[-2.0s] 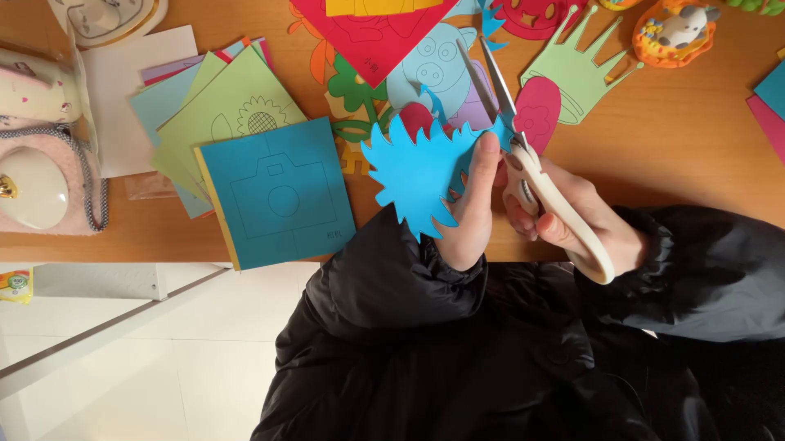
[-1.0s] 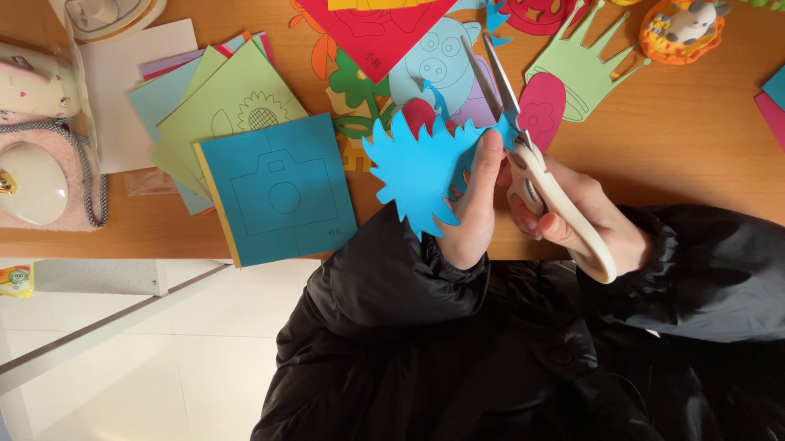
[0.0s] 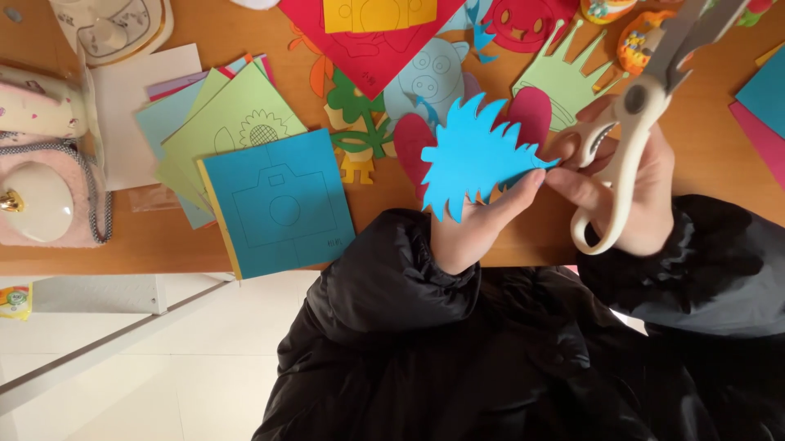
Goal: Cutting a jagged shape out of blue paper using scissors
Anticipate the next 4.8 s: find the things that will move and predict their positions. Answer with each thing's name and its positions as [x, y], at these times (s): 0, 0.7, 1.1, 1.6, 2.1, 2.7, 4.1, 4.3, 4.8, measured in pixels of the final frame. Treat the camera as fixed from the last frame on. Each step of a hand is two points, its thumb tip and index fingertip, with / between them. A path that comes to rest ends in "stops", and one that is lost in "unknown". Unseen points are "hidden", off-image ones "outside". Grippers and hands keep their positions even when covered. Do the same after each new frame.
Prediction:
white-handled scissors: [640, 108] [643, 121] [635, 118] [631, 115] [623, 114] [651, 148] [556, 193] [556, 193] [547, 191]
blue jagged paper tree cutout: [476, 153] [491, 129] [495, 127] [496, 132] [471, 117] [465, 92] [500, 74] stops
left hand: [543, 177]/[537, 140] [548, 181]/[536, 169] [543, 172]/[536, 175] [546, 174]/[543, 159] [524, 164]/[510, 187] [468, 145]/[468, 148] [492, 166]/[490, 164] stops
right hand: [552, 178]/[581, 140] [550, 183]/[589, 144] [550, 184]/[581, 134] [548, 183]/[578, 130] [545, 189]/[569, 136] [595, 209]/[607, 152] [572, 242]/[532, 196] [572, 245]/[531, 195] [565, 245]/[526, 206]

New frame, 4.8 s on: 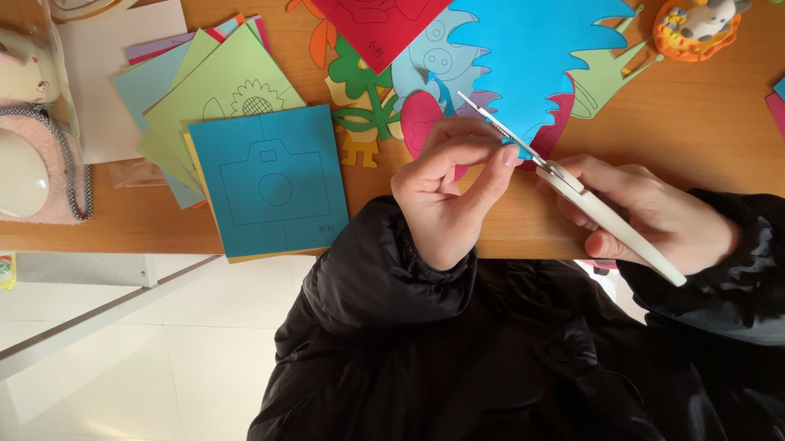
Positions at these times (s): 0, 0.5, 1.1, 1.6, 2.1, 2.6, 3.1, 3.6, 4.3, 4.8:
white-handled scissors: [569, 185] [568, 184] [564, 183] [565, 180] [565, 184] [563, 181] [564, 181] [568, 181] [583, 171] [580, 172]
blue jagged paper tree cutout: [531, 49] [525, 46] [524, 50] [504, 52] [519, 52] [557, 70] [514, 66] [525, 68] [554, 44] [490, 100]
left hand: [512, 154]/[507, 158] [511, 154]/[508, 158] [514, 155]/[508, 158] [524, 158]/[510, 164] [523, 157]/[511, 164] [513, 149]/[504, 156] [513, 159]/[502, 166] [514, 153]/[512, 159] [522, 158]/[512, 162] [542, 163]/[506, 166]
right hand: [586, 246]/[542, 199] [581, 243]/[539, 195] [580, 242]/[537, 197] [598, 242]/[533, 192] [588, 242]/[535, 192] [586, 244]/[534, 184] [587, 245]/[533, 182] [595, 242]/[535, 183] [615, 236]/[542, 177] [606, 235]/[540, 174]

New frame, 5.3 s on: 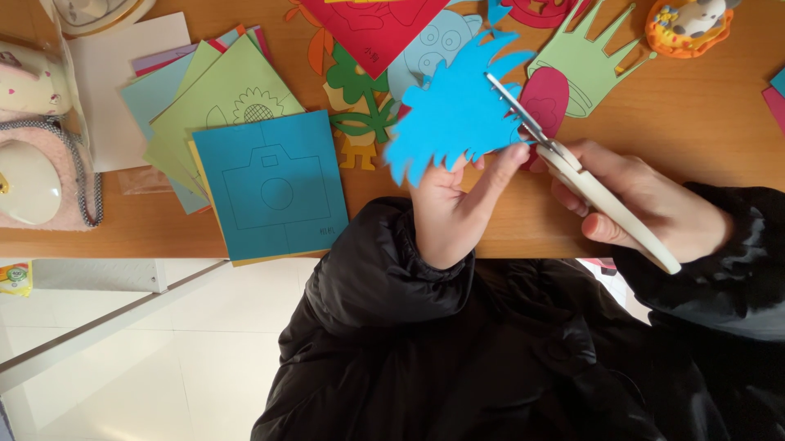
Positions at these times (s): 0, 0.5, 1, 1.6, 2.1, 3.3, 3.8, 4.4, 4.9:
white-handled scissors: [565, 163] [564, 169] [560, 172] [558, 172] [550, 172] stops
blue jagged paper tree cutout: [459, 110] [470, 105] [462, 104] [469, 99] [459, 96] [446, 98] [448, 99] [449, 79] [513, 35]
left hand: [519, 151]/[502, 170] [511, 150]/[468, 195] [506, 145]/[472, 191] [509, 153]/[488, 166] [507, 146]/[473, 186] [510, 147]/[496, 140] [508, 148]/[490, 136] [515, 150]/[478, 179] [489, 143]/[487, 140]
right hand: [591, 228]/[535, 172] [591, 232]/[538, 183] [587, 235]/[532, 171] [586, 234]/[533, 183] [577, 232]/[525, 192] [572, 231]/[522, 184] [567, 230]/[523, 180] [567, 227]/[526, 186] [566, 228]/[524, 173]

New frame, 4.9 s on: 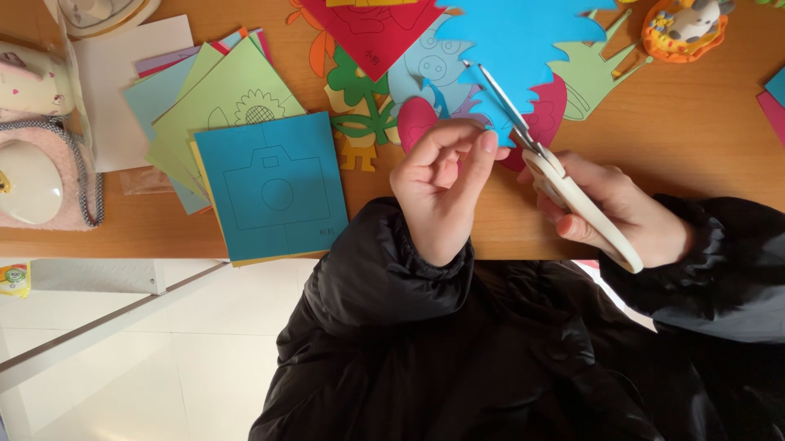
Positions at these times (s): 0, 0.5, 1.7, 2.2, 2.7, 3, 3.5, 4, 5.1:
white-handled scissors: [548, 167] [548, 167] [545, 173] [545, 170] [549, 167] [551, 166] [558, 171] [566, 184] [569, 190]
blue jagged paper tree cutout: [515, 37] [527, 38] [517, 45] [530, 42] [543, 43] [556, 44] [567, 55] [587, 76] [587, 103]
left hand: [491, 143]/[488, 140] [497, 143]/[499, 141] [495, 144]/[488, 157] [494, 143]/[490, 151] [502, 147]/[502, 149] [505, 146]/[506, 151] [511, 150]/[508, 158] [518, 161]/[512, 156] [519, 165]/[512, 167]
right hand: [566, 227]/[525, 173] [568, 229]/[524, 178] [566, 232]/[519, 188] [572, 232]/[518, 187] [580, 231]/[519, 192] [584, 231]/[519, 192] [593, 231]/[524, 190] [602, 242]/[540, 202] [601, 249]/[542, 201]

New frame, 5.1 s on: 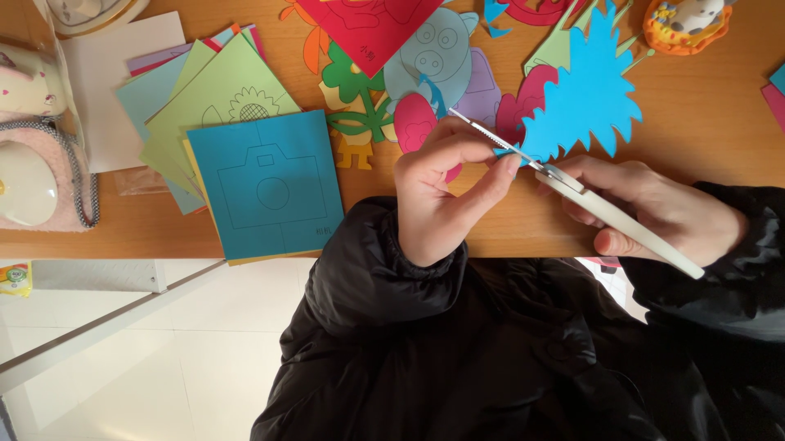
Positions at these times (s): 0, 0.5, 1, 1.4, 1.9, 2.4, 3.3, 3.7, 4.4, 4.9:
blue jagged paper tree cutout: [585, 96] [581, 93] [581, 92] [575, 91] [571, 68] [530, 56] [499, 86] [505, 75] [534, 77] [547, 80]
left hand: [516, 160]/[509, 162] [515, 158]/[509, 162] [510, 157]/[506, 161] [511, 157]/[506, 161] [512, 156]/[504, 155] [514, 152]/[518, 159] [525, 168]/[484, 178] [497, 148]/[487, 159] [501, 150]/[495, 151] [500, 151]/[496, 149]
right hand: [600, 245]/[541, 196] [595, 246]/[543, 199] [593, 244]/[541, 196] [594, 243]/[543, 198] [605, 238]/[540, 194] [600, 235]/[539, 182] stops

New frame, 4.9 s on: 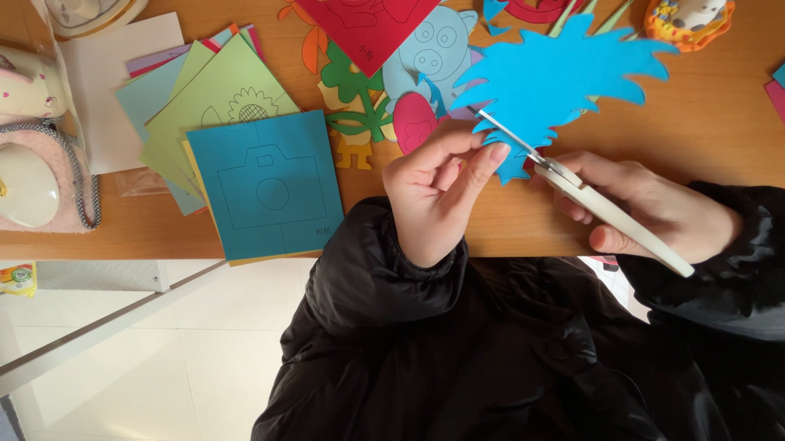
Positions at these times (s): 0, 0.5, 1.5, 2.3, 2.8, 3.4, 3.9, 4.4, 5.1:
white-handled scissors: [567, 179] [566, 179] [588, 179] [575, 171] [576, 135] [562, 134] [550, 141] [548, 142] [556, 133]
blue jagged paper tree cutout: [546, 80] [538, 74] [503, 64] [410, 52] [377, 20] [522, 29] [526, 34] [531, 38] [538, 30]
left hand: [499, 152]/[495, 150] [499, 151]/[493, 155] [481, 137]/[469, 139] [401, 84]/[393, 58] [378, 62]/[375, 50] [463, 95]/[465, 106] [470, 99]/[469, 109] [472, 102]/[473, 110] [476, 109]/[481, 107]
right hand: [600, 242]/[534, 182] [598, 244]/[533, 180] [617, 247]/[560, 180] [610, 242]/[540, 169] [608, 198]/[551, 147] [596, 197]/[532, 148] [582, 199]/[525, 163] [581, 200]/[523, 158] [584, 196]/[532, 156]

